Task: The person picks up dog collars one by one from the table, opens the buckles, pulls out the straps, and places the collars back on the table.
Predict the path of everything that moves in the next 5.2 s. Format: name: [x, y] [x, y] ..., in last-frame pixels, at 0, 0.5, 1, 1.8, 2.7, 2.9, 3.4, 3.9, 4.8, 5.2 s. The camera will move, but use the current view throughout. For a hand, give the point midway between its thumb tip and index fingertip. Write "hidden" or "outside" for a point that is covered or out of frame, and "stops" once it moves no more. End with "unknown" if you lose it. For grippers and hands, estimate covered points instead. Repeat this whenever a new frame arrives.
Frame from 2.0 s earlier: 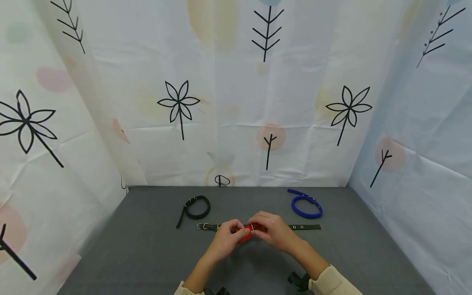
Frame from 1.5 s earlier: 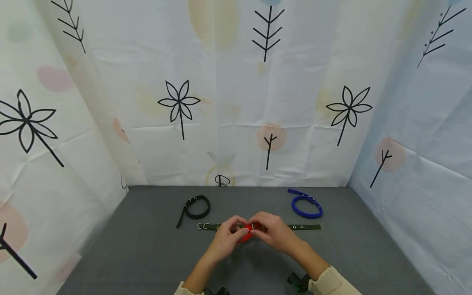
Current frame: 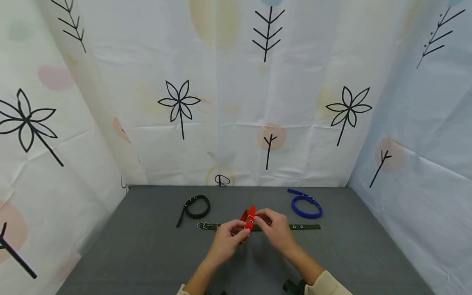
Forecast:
red dog collar: [249, 221] [247, 219] [248, 229] [245, 238] [248, 234] [248, 234] [246, 234] [246, 235] [249, 230] [249, 224]
right hand: [253, 220] [250, 225] [249, 229] [245, 233] [254, 219] [254, 219] [250, 227] [252, 225] [258, 218] [258, 216]

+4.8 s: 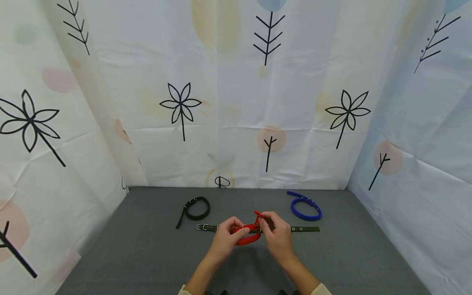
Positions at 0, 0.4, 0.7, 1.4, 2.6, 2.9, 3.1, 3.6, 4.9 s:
red dog collar: [249, 231] [249, 225] [253, 220] [254, 220] [248, 233] stops
left hand: [245, 232] [247, 228] [250, 224] [250, 226] [247, 227] [245, 225] [243, 222] [243, 220] [239, 220]
right hand: [258, 219] [258, 217] [259, 215] [253, 218] [250, 220] [248, 220] [249, 221] [248, 224] [251, 230]

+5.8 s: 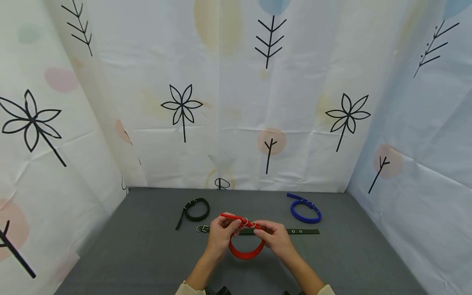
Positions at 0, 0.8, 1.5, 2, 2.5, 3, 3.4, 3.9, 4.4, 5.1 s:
red dog collar: [246, 236] [245, 238] [248, 241] [247, 240] [247, 243] [249, 243] [251, 252] [253, 260] [260, 251] [263, 238]
left hand: [239, 222] [243, 227] [242, 227] [243, 230] [241, 229] [239, 227] [240, 233] [227, 236] [221, 225] [217, 216]
right hand: [252, 229] [250, 235] [252, 232] [252, 234] [251, 235] [260, 240] [262, 244] [288, 227] [309, 225] [313, 220]

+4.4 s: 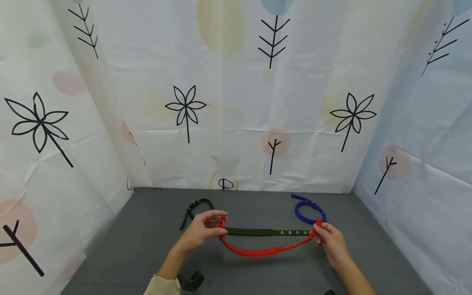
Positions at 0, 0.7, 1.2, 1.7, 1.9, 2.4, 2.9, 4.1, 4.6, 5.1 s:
red dog collar: [264, 252] [267, 239] [261, 227] stops
left hand: [225, 225] [221, 216] [210, 212] [208, 215] [208, 216] [207, 217] [203, 217] [185, 208] [184, 207] [198, 200]

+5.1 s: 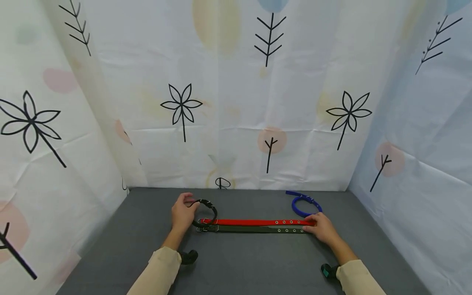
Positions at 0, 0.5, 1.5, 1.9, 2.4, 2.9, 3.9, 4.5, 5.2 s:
black dog collar: [204, 213] [212, 216] [227, 218] [241, 218] [243, 220] [245, 222] [248, 226] [249, 229] [251, 228]
left hand: [194, 199] [211, 201] [225, 214] [236, 214] [238, 216] [241, 217] [245, 222] [249, 227] [247, 226]
right hand: [304, 226] [304, 226] [304, 227] [304, 226] [304, 226] [293, 212] [251, 220] [249, 226] [251, 221]

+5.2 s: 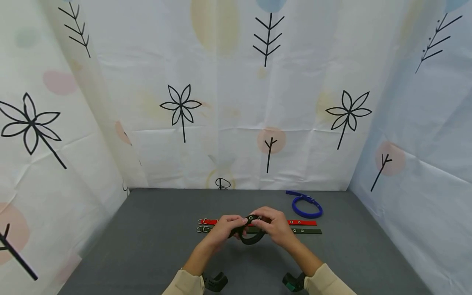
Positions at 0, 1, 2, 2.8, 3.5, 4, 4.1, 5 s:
black dog collar: [250, 229] [247, 232] [249, 226] [253, 221] [256, 217] stops

